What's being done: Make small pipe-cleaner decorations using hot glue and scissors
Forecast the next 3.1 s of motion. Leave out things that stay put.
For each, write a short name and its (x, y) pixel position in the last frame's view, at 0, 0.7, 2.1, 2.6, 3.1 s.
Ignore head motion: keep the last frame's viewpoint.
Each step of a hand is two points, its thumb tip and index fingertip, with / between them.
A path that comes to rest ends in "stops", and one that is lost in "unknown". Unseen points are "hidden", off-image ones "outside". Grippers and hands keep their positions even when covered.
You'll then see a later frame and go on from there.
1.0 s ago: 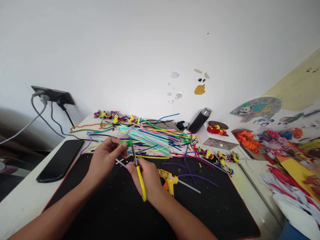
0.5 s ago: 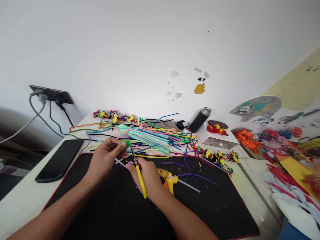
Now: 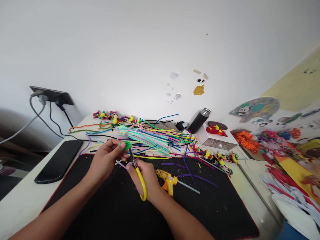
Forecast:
left hand: (126, 144)/(122, 146) (122, 143)/(119, 145) (130, 145)/(127, 139) (129, 146)/(125, 141) (132, 149)/(128, 145)
right hand: (125, 166)/(131, 173) (149, 163)/(126, 165) (141, 160)/(128, 167) (135, 162)/(127, 169) (129, 163)/(130, 173)

